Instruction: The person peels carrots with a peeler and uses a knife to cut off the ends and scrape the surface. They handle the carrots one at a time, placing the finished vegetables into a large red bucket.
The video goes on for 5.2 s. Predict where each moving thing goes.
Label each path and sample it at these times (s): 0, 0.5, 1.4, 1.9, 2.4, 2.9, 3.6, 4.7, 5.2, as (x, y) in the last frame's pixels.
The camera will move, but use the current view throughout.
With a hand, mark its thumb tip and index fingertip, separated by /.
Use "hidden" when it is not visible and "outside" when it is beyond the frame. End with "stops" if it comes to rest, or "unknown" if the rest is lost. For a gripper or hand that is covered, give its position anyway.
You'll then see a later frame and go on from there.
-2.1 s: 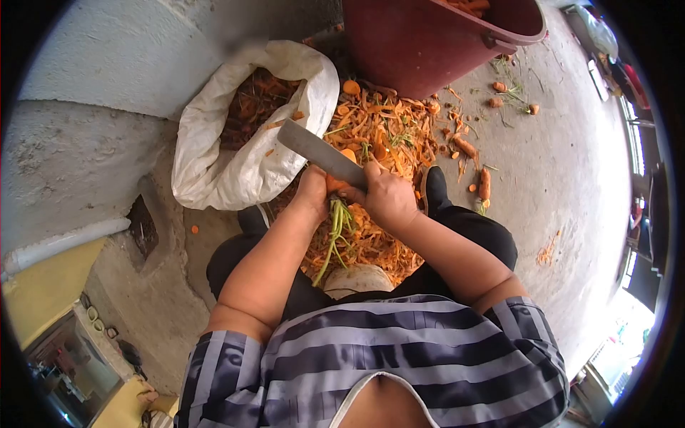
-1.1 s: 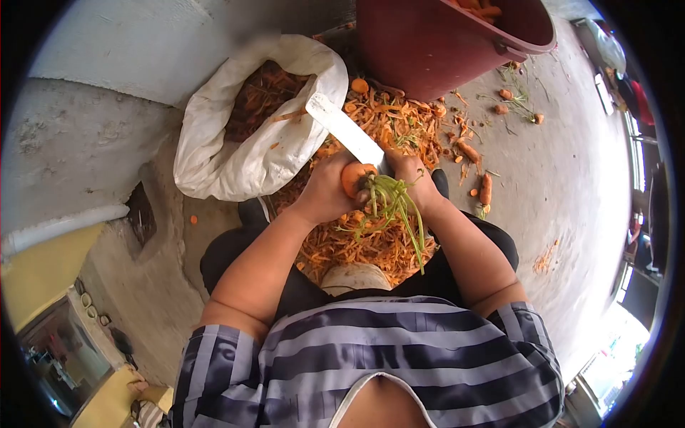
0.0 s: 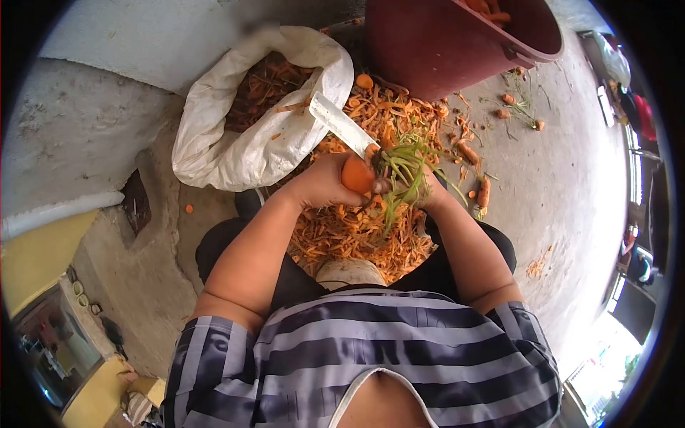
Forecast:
large knife with black handle: (364, 144) (362, 123) (365, 122) (385, 163) (396, 165) (382, 161) (528, 44) (488, 189) (477, 172)
thick peeled carrot: (358, 174) (358, 154) (359, 158) (351, 155) (348, 169) (320, 156) hidden hidden hidden
left hand: (366, 198)/(366, 168) (369, 172)/(355, 138) (373, 180)/(361, 151) (367, 176)/(355, 154) (355, 149)/(360, 157) (297, 131)/(323, 141) (425, 12)/(456, 21) (329, 174)/(327, 172) (336, 173)/(333, 166)
right hand: (372, 186)/(374, 163) (369, 161)/(369, 143) (359, 176)/(372, 145) (390, 141)/(382, 170) (398, 145)/(396, 171) (381, 172)/(385, 156) (547, 48)/(536, 41) (488, 199)/(489, 202) (483, 184)/(484, 188)

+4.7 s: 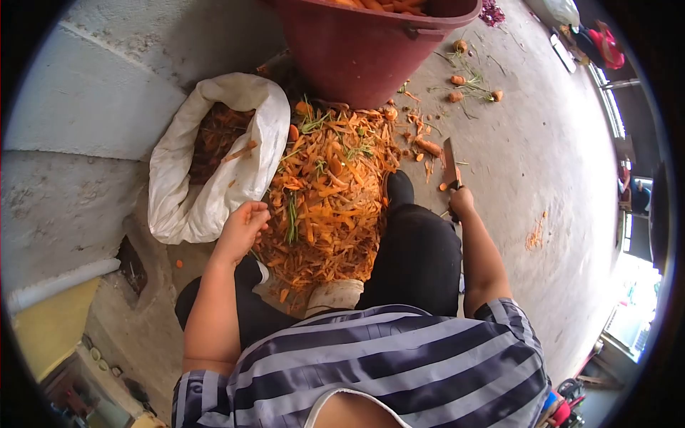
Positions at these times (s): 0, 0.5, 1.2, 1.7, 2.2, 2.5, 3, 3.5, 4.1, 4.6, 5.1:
large knife with black handle: (453, 178) (434, 164) (320, 231) (319, 195) (332, 192) stops
long tapered carrot: (428, 147) (428, 147) (259, 202) (226, 196) (242, 219) (244, 216) (262, 228) (276, 192) (294, 197) (293, 194) (306, 211)
orange Y-shaped peeler: (332, 105) (332, 105) (332, 105) (332, 105) (332, 105) (332, 105) (324, 110) (325, 120) (329, 175) (316, 154) (291, 177)
left hand: (265, 211)/(267, 209) (273, 208)/(273, 202) (236, 230)/(232, 215) (202, 212)/(200, 203) (213, 193)/(216, 186) (218, 190)/(217, 182) (230, 215)/(220, 192) (217, 216)/(223, 218) (258, 212)/(270, 208) (248, 187)/(268, 185) (269, 194)/(289, 203)
right hand: (450, 188)/(453, 191) (440, 175)/(442, 179) (373, 249)/(361, 226) (342, 196)/(336, 183) (344, 118)/(339, 111) (342, 120)/(343, 107) (324, 121)/(337, 111) (342, 113)/(342, 110) (326, 137)/(324, 138) (298, 137)/(311, 137) (287, 149)/(292, 144)

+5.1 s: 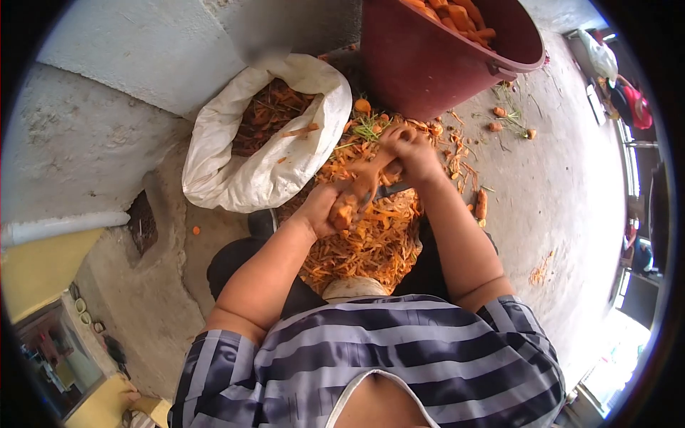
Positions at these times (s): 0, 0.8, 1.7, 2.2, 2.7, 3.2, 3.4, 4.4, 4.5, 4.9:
orange Y-shaped peeler: (377, 165) (403, 143) (383, 167) (407, 141) (411, 135) (411, 135) (388, 157) (400, 152) (374, 190) (399, 152)
right hand: (382, 138)/(384, 136) (418, 116)/(420, 118) (388, 137)/(392, 142) (412, 118)/(419, 121) (415, 114)/(420, 121) (422, 110)/(428, 115) (410, 123)/(405, 127) (414, 117)/(418, 122) (379, 150)/(383, 152) (415, 115)/(418, 123)

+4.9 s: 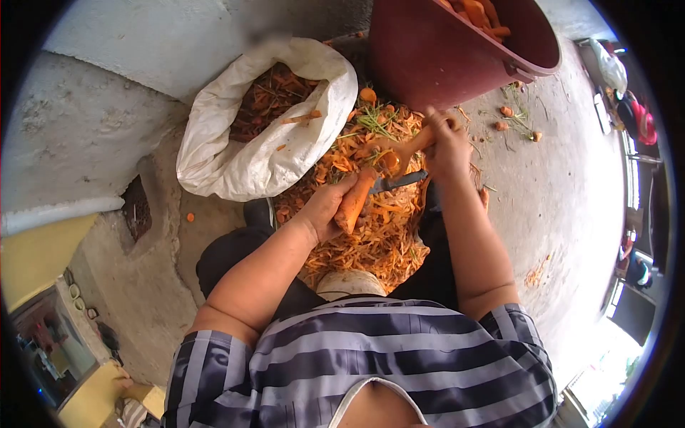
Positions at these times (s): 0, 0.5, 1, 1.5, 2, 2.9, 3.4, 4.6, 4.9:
large knife with black handle: (390, 183) (390, 183) (390, 183) (390, 183) (390, 183) (390, 183) (390, 183) (390, 183) (389, 169)
long tapered carrot: (354, 200) (353, 200) (355, 201) (357, 203) (354, 204) (357, 207) (355, 207) (319, 195) (314, 192)
orange Y-shaped peeler: (409, 148) (409, 146) (399, 155) (395, 162) (395, 168) (410, 142) (406, 146) (375, 133) (375, 133)
left hand: (353, 175)/(369, 181) (357, 172)/(373, 180) (356, 178)/(373, 185) (358, 176)/(374, 183) (354, 176)/(372, 185) (357, 177)/(371, 184) (357, 178)/(370, 184) (326, 183)/(325, 178) (321, 177)/(322, 174)
right hand: (429, 110)/(430, 118) (429, 110)/(430, 116) (414, 115)/(418, 126) (411, 118)/(414, 125) (409, 120)/(410, 129) (425, 110)/(424, 121) (422, 109)/(423, 121) (387, 189)/(383, 174) (377, 206)/(376, 193)

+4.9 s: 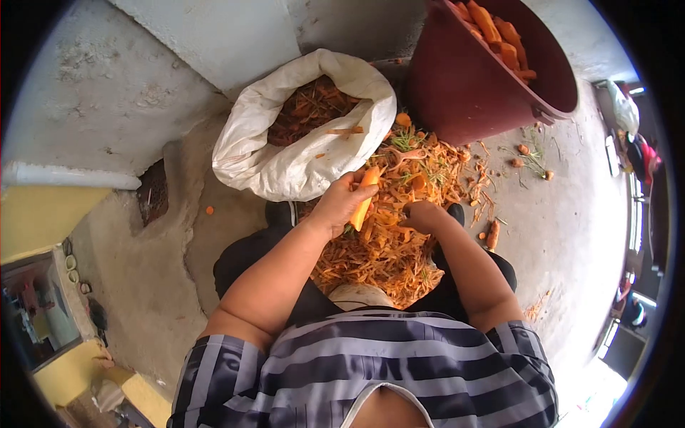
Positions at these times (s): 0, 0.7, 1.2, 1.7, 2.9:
large knife with black handle: (458, 179) (456, 157) (449, 152) (436, 159) (469, 149)
long tapered carrot: (364, 198) (402, 198) (402, 191) (393, 206) (403, 185)
left hand: (373, 185)/(372, 183) (413, 201)/(416, 189) (414, 201)/(417, 190) (412, 202)/(416, 196) (411, 188)/(414, 180)
right hand: (407, 222)/(407, 210) (419, 204)/(426, 186) (413, 200)/(423, 188) (409, 196)/(418, 197) (425, 173)/(425, 166)

